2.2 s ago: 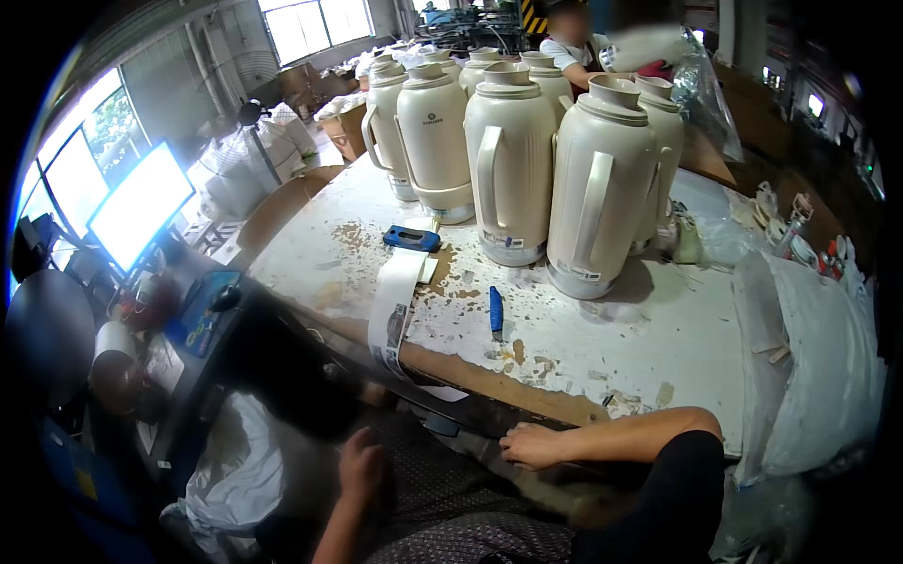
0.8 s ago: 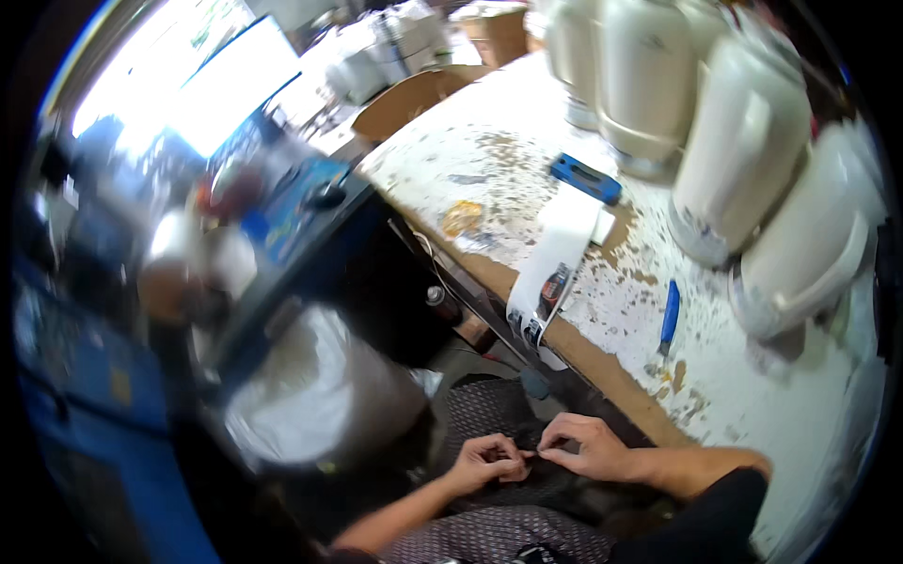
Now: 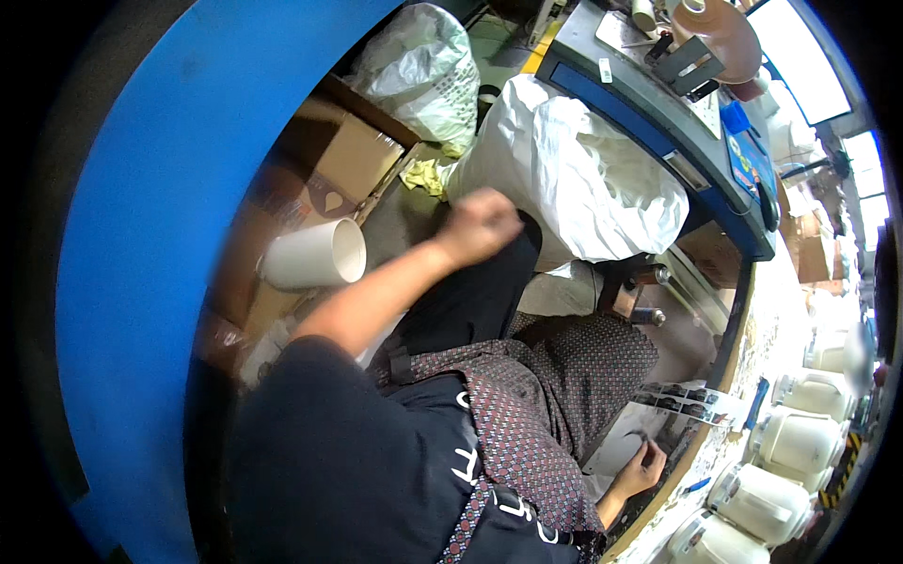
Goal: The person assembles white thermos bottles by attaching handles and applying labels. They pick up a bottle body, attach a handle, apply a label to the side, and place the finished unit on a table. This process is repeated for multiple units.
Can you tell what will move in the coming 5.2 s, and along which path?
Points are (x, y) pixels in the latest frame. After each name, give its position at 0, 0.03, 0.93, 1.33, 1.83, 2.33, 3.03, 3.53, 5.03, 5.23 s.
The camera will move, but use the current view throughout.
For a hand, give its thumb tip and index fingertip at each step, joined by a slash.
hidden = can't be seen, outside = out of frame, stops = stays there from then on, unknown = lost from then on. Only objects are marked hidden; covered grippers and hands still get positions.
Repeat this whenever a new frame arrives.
white thermos body: (313, 255) (313, 255) (708, 257) (599, 296) (602, 303) (597, 305) (620, 298) (649, 406) (639, 352) (593, 314)
small printed label: (638, 436) (641, 428) (666, 375) (640, 395) (560, 376) (558, 377) (558, 353) hidden hidden hidden
white plastic molding sprue: hidden hidden hidden hidden hidden hidden (695, 230) (734, 298) (674, 359) (721, 284)
left hand: (518, 225)/(509, 218) (479, 210)/(471, 197) (529, 261)/(552, 221) (497, 323)/(543, 284) (546, 370)/(532, 361) (547, 362)/(536, 359) (536, 274)/(537, 245) (661, 334)/(712, 253) (634, 385)/(699, 266) (616, 364)/(666, 279)
right hand: (647, 445)/(651, 444) (650, 440)/(655, 438) (670, 384)/(674, 384) (642, 404)/(646, 406) (576, 387)/(576, 386) (570, 388)/(572, 388) (577, 320)/(627, 307) (681, 327)/(706, 309) (672, 371)/(683, 365) (760, 281)/(742, 284)

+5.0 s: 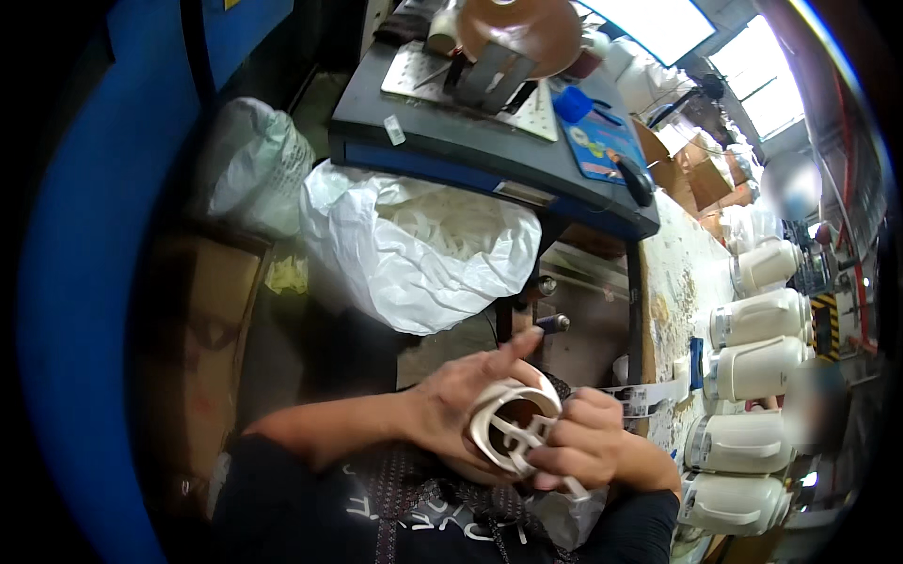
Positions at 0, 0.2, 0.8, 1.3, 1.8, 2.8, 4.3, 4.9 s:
white thermos body: (505, 427) (457, 378) (435, 378) (463, 416) (497, 441) (520, 450) (695, 293) (495, 18)
white thermos body: (518, 31) (518, 31) (518, 31) (518, 31) (518, 31) (518, 31) (518, 31) (250, 62)
white plastic molding sprue: (529, 444) (558, 357) hidden hidden hidden hidden hidden hidden
translucent sealing ring: hidden hidden hidden (495, 237) (511, 419) (572, 449) hidden hidden
left hand: (509, 462)/(535, 332) (501, 428)/(520, 332) (426, 419)/(408, 396) (454, 450)/(427, 425) (487, 480)/(468, 441) (511, 471)/(534, 395) (517, 80)/(503, 20) (230, 183)/(240, 165)
right hand: (526, 462)/(545, 442) (605, 346)/(594, 338) (441, 243)/(453, 238) (499, 254)/(499, 253) (505, 419)/(519, 418) (565, 463)/(575, 422) (653, 337)/(658, 325) (545, 46)/(549, 27)

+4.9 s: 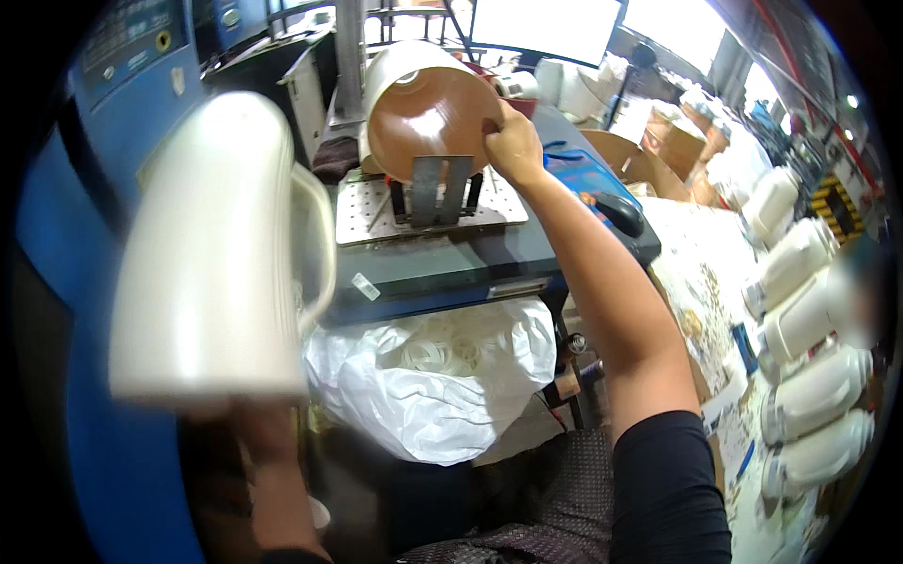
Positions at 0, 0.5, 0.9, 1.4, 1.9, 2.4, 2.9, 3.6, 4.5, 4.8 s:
white thermos body: (427, 113) (456, 120) stops
white thermos body: (214, 254) (239, 356) (489, 530) (507, 504) (523, 521) (515, 500) (479, 484) (471, 473) (490, 492) (515, 489)
left hand: (245, 377)/(247, 354) (260, 474)/(278, 445) (304, 462)/(301, 414) (437, 408)/(439, 385) (447, 430)/(450, 410) (427, 407)/(412, 389) (390, 404)/(399, 390) (406, 386)/(414, 380) (420, 403)/(423, 392) (467, 381)/(464, 363)
right hand: (486, 125)/(482, 101) (466, 427)/(453, 314) (567, 514)/(568, 508) outside (644, 494)/(635, 488) (623, 486)/(617, 478) outside outside (660, 551)/(649, 548) outside

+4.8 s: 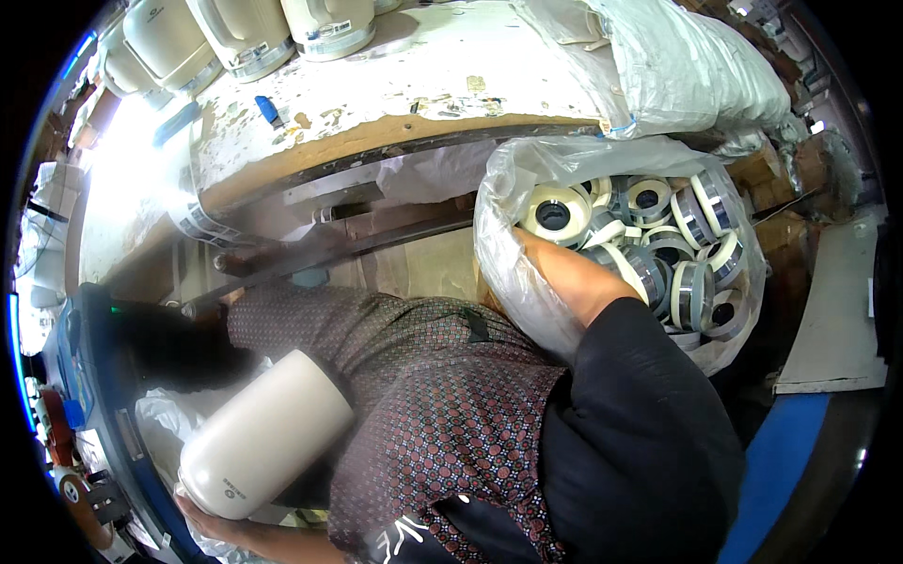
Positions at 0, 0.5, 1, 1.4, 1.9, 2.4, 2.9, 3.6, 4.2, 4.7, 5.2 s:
white thermos body: (265, 434) (268, 444) (279, 447) (260, 490) (283, 490) (266, 462) (223, 492) (183, 468) (235, 459) (236, 415) (256, 482)
thermos base with chrome band: hidden (598, 196) (618, 192) (342, 384) (326, 314) (169, 350) (162, 388) (156, 345) (294, 404) hidden hidden
white U-shaped carry handle: hidden hidden hidden hidden hidden hidden hidden hidden hidden (575, 37) (331, 2)
left hand: (176, 501)/(178, 487) (187, 517)/(189, 506) (208, 521)/(209, 511) outside outside outside/(271, 545) outside/(271, 562) outside (185, 519)/(169, 513) (206, 433)/(201, 452) (271, 500)/(265, 518)
right hand: (464, 206)/(471, 213) (599, 149)/(603, 165) (601, 161)/(613, 154) (382, 421)/(311, 382) (298, 306)/(281, 291) (195, 370)/(162, 308) (191, 413)/(161, 373) (187, 388)/(165, 357) (545, 34)/(562, 28) (538, 82)/(558, 74) (375, 38)/(372, 15)

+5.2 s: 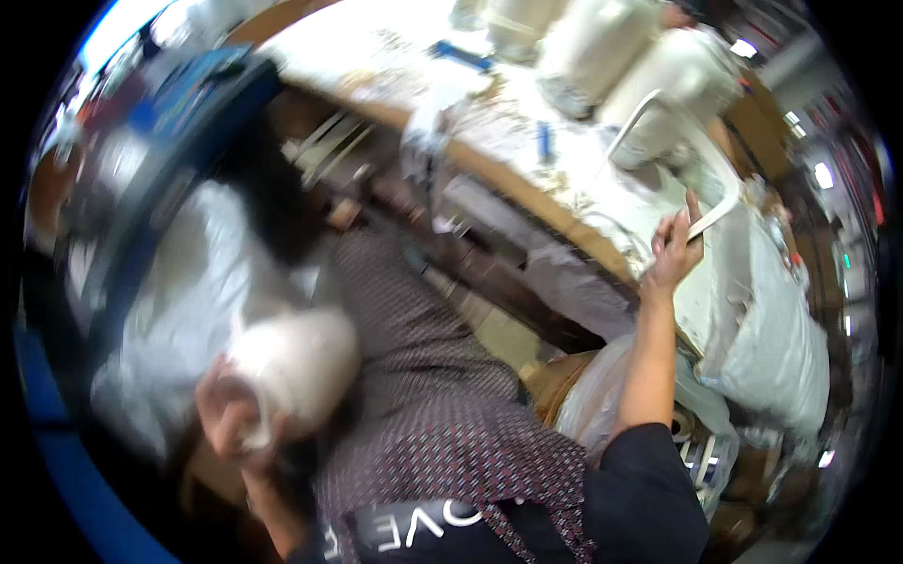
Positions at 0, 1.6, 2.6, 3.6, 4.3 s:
white thermos body: (289, 369) (322, 352) (273, 401) (678, 110) (657, 63)
thermos base with chrome band: hidden hidden hidden (636, 152) (624, 99)
white U-shaped carry handle: (680, 155) (252, 265) (168, 316) (660, 78) hidden
left hand: (290, 398)/(257, 401) (266, 345)/(259, 310) (166, 350)/(201, 344) (394, 315)/(403, 313) (393, 318)/(405, 316)
right hand: (678, 208)/(686, 189) (286, 336)/(266, 309) (334, 375)/(310, 289) (677, 135)/(687, 144) (470, 116)/(477, 111)

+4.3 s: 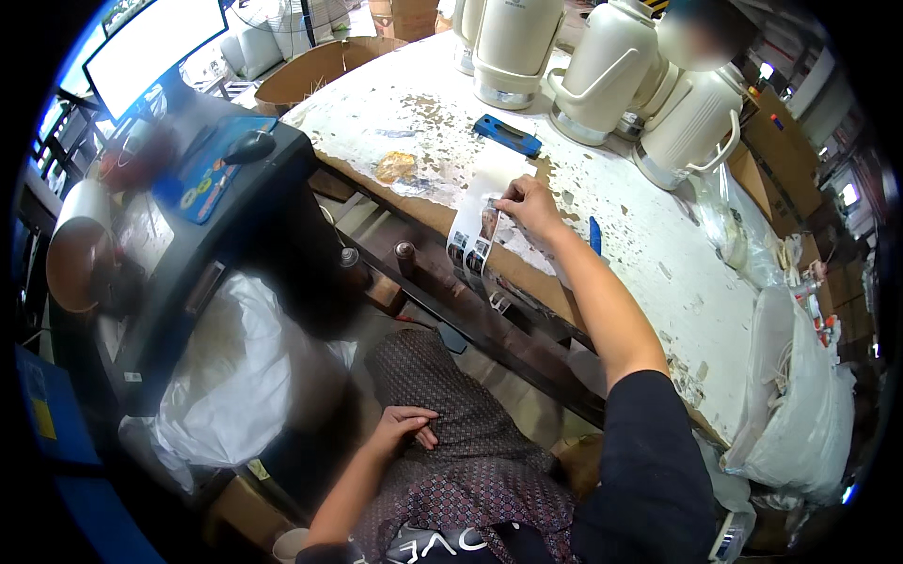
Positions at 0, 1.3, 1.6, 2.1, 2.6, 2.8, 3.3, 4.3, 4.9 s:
white thermos body: (291, 546) (291, 546) (291, 546) (261, 512) (204, 423) (264, 387) (336, 402) (334, 392) (325, 397)
small printed label: (490, 220) (457, 248) (465, 370) (450, 364) (437, 391) (432, 402) (416, 434) (380, 475) (398, 475)
left hand: (423, 420)/(435, 416) (384, 424)/(393, 416) (268, 479)/(259, 474) (228, 510)/(225, 505) (285, 543)/(282, 553) (314, 499)/(283, 491) (381, 496)/(366, 476) (364, 490)/(355, 500) (349, 456)/(306, 424)
right hand: (497, 207)/(503, 200) (457, 277)/(461, 252) (489, 365)/(483, 358) (418, 375)/(419, 367) (233, 428)/(213, 297) (334, 450)/(301, 452) (410, 458)/(399, 439) (390, 471)/(392, 461) (373, 448)/(362, 383)

